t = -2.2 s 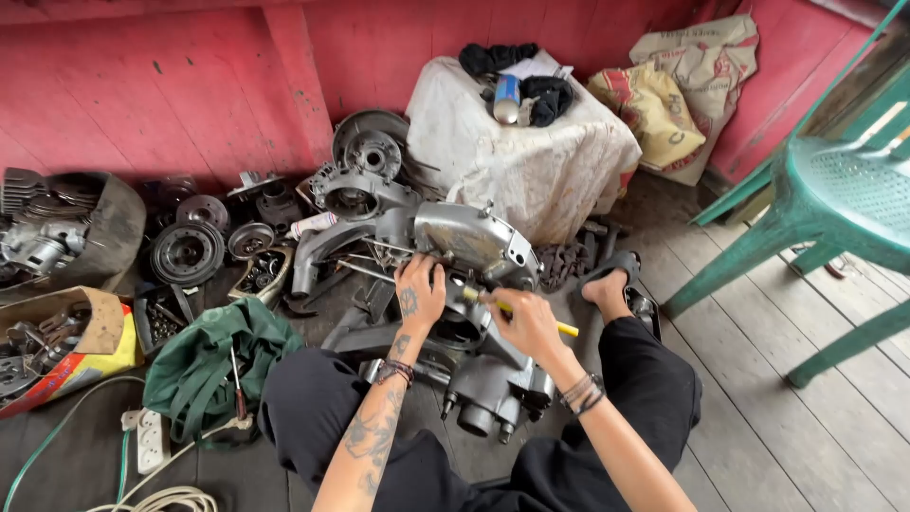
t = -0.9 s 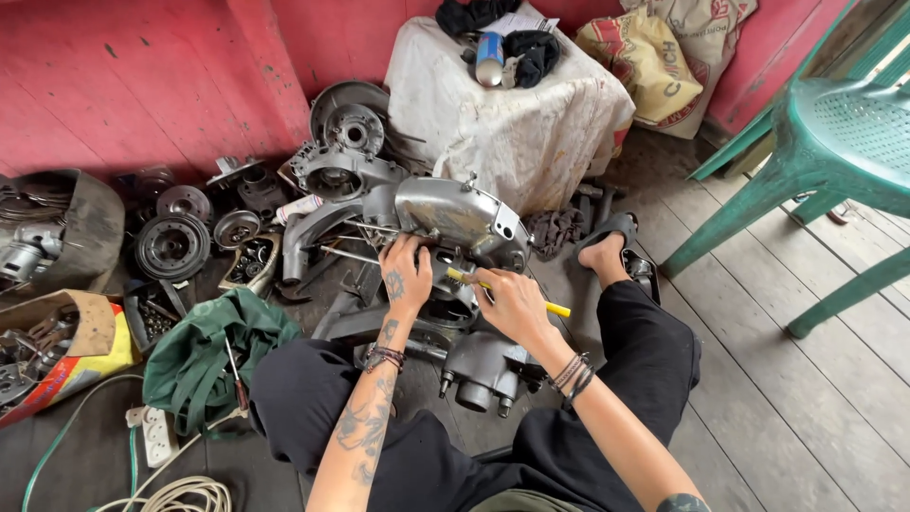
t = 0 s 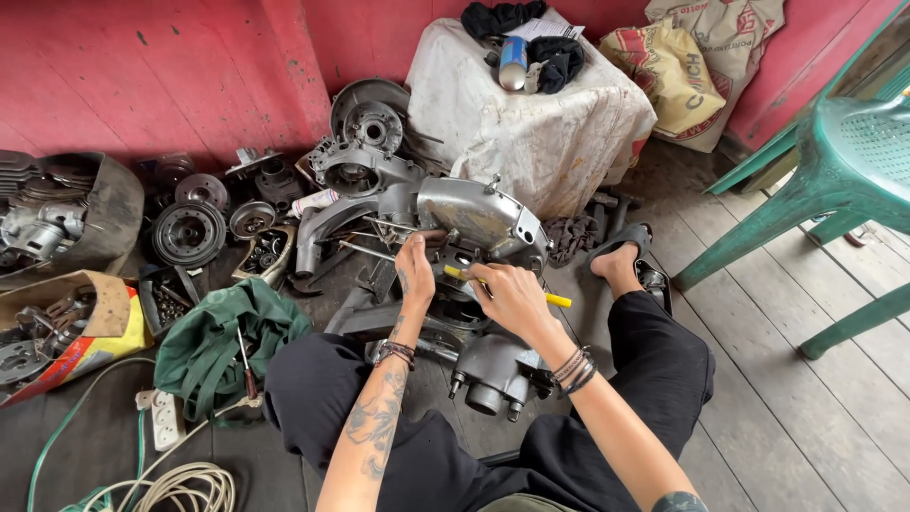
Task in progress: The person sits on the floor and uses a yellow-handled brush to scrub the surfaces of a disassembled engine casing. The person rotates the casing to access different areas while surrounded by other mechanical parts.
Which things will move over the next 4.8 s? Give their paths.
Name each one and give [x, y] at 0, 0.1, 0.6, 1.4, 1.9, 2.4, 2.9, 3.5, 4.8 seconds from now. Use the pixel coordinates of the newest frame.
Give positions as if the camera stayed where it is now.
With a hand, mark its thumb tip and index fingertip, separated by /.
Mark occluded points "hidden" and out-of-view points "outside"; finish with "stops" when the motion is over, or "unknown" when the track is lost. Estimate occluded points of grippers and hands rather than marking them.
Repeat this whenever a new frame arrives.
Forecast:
yellow-handled wire brush: [508, 287] [513, 288] [495, 278] [520, 280] [510, 272] [479, 256] [466, 251] [502, 262] [513, 269]
left hand: [416, 235]/[443, 233] [412, 235]/[442, 232] [402, 233]/[438, 228] [399, 233]/[404, 225] [412, 241]/[405, 236] [417, 241]/[416, 233] stops
right hand: [475, 283]/[472, 285] [482, 289]/[480, 290] [463, 280]/[460, 280] [486, 287]/[487, 289] [479, 286]/[480, 286] [460, 270]/[457, 270] [449, 272]/[444, 270] [468, 275]/[468, 274] [480, 275]/[484, 276]

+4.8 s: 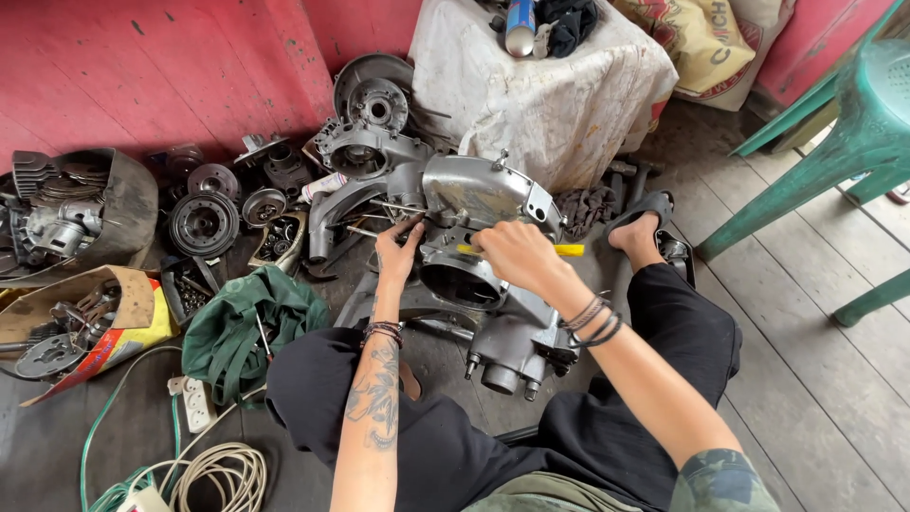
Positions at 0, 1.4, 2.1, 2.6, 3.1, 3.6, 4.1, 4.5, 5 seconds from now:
yellow-handled wire brush: [520, 249] [541, 253] [494, 207] [384, 205] [381, 233] [422, 255] [392, 254] [400, 257] [346, 234]
silver engine casing with long studs: [478, 263] [480, 264] [501, 212] [501, 198] [481, 217] stops
left hand: [422, 222]/[420, 215] [421, 223]/[421, 215] [463, 197]/[485, 194] [396, 196]/[391, 222] [416, 238]/[395, 240] [460, 250]/[436, 260] [427, 249]/[414, 261] [437, 254]/[416, 266] [374, 221]/[367, 238]
right hand: [487, 256]/[491, 256] [520, 256]/[512, 260] [506, 196]/[479, 181] [534, 182]/[519, 156] [527, 191]/[515, 178] [529, 193]/[517, 177] [533, 197]/[520, 181] [529, 193]/[517, 178] [538, 201]/[522, 185]

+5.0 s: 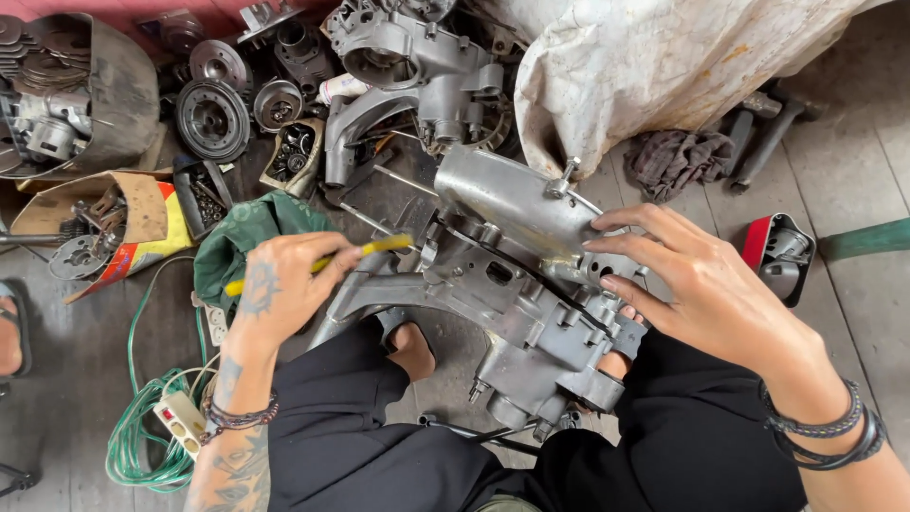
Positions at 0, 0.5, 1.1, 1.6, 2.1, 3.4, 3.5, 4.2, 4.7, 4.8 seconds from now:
yellow-handled wire brush: [320, 265] [354, 252] [362, 277] [354, 268] [362, 272] [371, 265] [356, 254] [382, 257] [381, 230] [400, 237]
left hand: [360, 250]/[352, 264] [405, 253]/[383, 260] [412, 281]/[389, 295] [407, 269]/[393, 274] [413, 275]/[402, 276] [422, 270]/[407, 266] [411, 259]/[397, 255] [438, 270]/[417, 266] [431, 255]/[417, 259] [447, 266]/[433, 260]

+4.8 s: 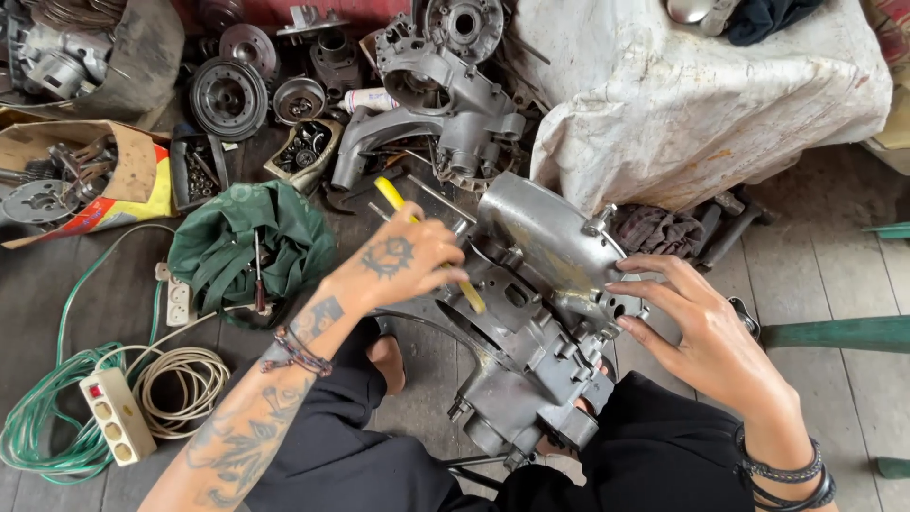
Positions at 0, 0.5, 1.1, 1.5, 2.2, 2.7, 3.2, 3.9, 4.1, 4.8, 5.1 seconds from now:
yellow-handled wire brush: [431, 245] [404, 261] [391, 250] [396, 250] [426, 257] [436, 248] [383, 242] [529, 310] [516, 309] [526, 327] [541, 319]
left hand: [472, 281]/[456, 273] [450, 263]/[462, 256] [444, 262]/[455, 259] [443, 264]/[451, 259] [469, 275]/[483, 266] [478, 261]/[478, 262] [428, 265]/[436, 254] [541, 306]/[535, 257] [526, 312]/[517, 266] [432, 301]/[448, 278] [428, 304]/[446, 282]
right hand: [622, 322]/[606, 290] [623, 329]/[609, 292] [620, 328]/[607, 291] [620, 325]/[606, 288] [620, 328]/[606, 291] [623, 333]/[608, 292] [637, 339]/[623, 295] [534, 370]/[566, 285] [532, 361]/[549, 290] [554, 344]/[535, 332] [572, 342]/[554, 331]

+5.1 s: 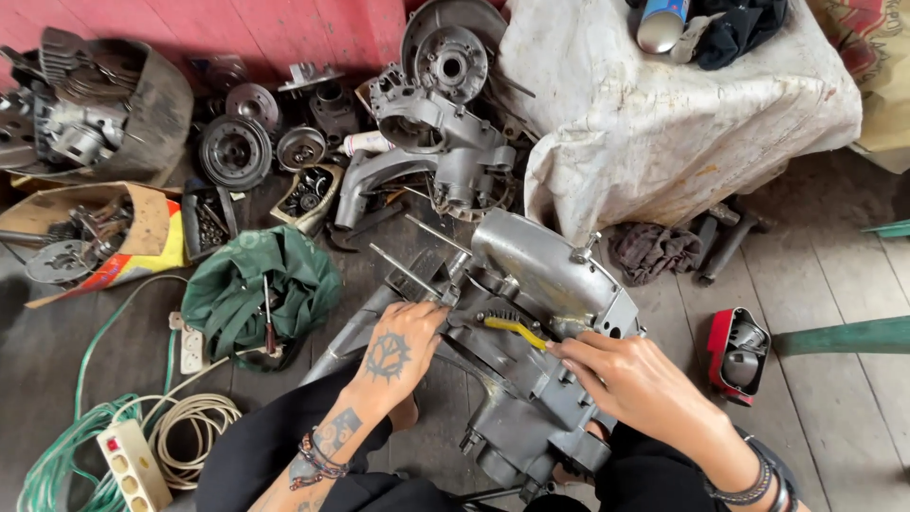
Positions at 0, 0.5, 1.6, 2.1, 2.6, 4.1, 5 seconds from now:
yellow-handled wire brush: [542, 343] [540, 342] [509, 354] [553, 340] [535, 345] [540, 351] [574, 364]
left hand: [433, 335]/[449, 313] [435, 332]/[451, 312] [435, 333]/[449, 305] [438, 334]/[448, 305] [448, 342]/[450, 306] [438, 340]/[451, 307] [450, 348]/[461, 300]
right hand: [573, 364]/[555, 354] [576, 366]/[559, 352] [556, 379]/[518, 347] [575, 357]/[560, 325] [543, 356]/[528, 333] [553, 374]/[545, 343] [588, 379]/[576, 363]

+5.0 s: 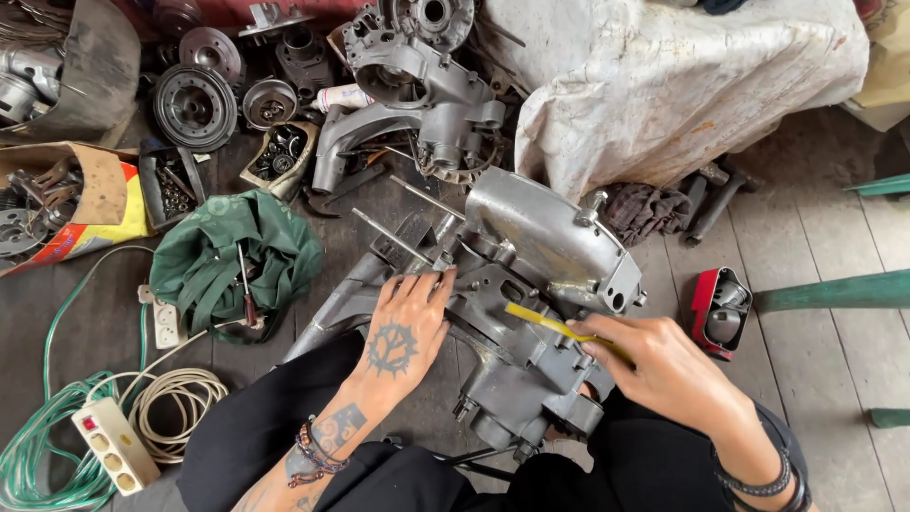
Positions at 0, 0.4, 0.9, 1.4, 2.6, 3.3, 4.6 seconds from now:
yellow-handled wire brush: [573, 333] [590, 361] [598, 359] [596, 357] [620, 365] [618, 385] [579, 457]
silver engine casing with long studs: [513, 300] [513, 300] [519, 300] [517, 299] [518, 301] [519, 313] [501, 280]
left hand: [442, 319]/[452, 268] [450, 321]/[461, 269] [485, 347]/[508, 276] [484, 355]/[519, 286] [479, 345]/[518, 287] [470, 347]/[508, 288] [478, 372]/[472, 354]
right hand: [587, 348]/[574, 332] [608, 368]/[595, 361] [605, 364]/[606, 367] [587, 362]/[592, 362] [598, 380]/[612, 369] [587, 397]/[607, 388] [563, 443]/[569, 450]

